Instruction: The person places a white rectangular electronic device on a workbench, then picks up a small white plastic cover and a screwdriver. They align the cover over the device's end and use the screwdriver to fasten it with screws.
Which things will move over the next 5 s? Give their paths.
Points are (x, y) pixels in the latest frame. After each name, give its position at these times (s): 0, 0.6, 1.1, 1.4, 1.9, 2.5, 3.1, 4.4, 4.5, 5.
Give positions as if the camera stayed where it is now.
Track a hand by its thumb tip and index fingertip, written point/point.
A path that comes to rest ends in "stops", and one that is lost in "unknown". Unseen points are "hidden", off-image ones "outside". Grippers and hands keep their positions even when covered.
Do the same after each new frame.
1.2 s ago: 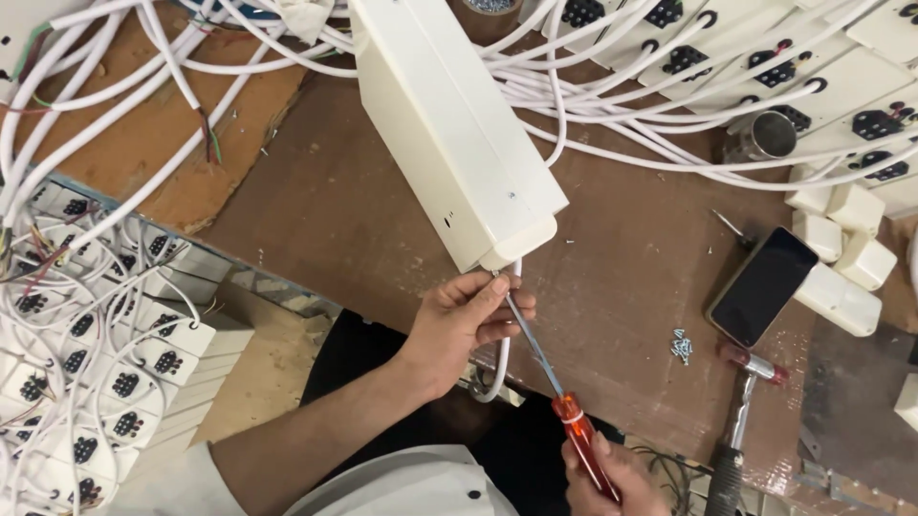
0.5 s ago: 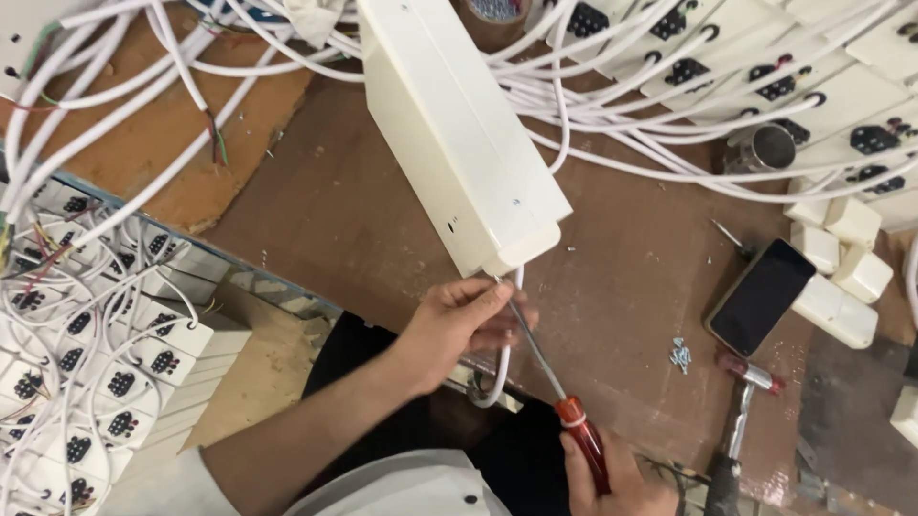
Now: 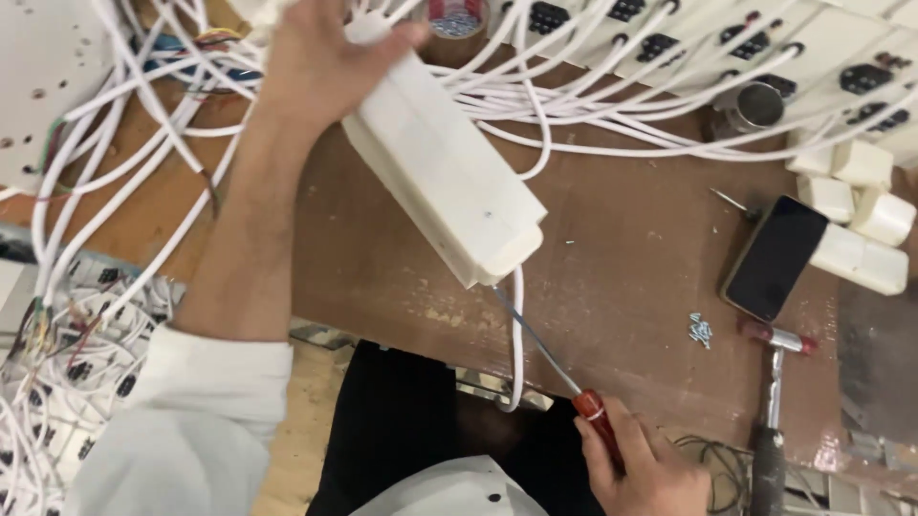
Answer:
red-handled screwdriver: (582, 397) (579, 403) (637, 385) (637, 377) (627, 375) (633, 371) (574, 416) (560, 394) stops
left hand: (431, 57)/(388, 15) (424, 44)/(407, 30) (413, 41)/(393, 31) (416, 40)/(395, 29) (401, 42)/(393, 31) (402, 35)/(377, 15) (379, 28)/(347, 8) (362, 37)/(328, 11) (362, 39)/(329, 16) (355, 40)/(327, 17)
right hand: (587, 424)/(612, 395) (594, 429)/(587, 419) (644, 415)/(665, 391) (638, 404)/(667, 376) (654, 397)/(642, 406) (649, 392)/(658, 380) (582, 439)/(599, 408) (558, 413)/(580, 387) (559, 415)/(578, 389) (574, 421)/(566, 398)

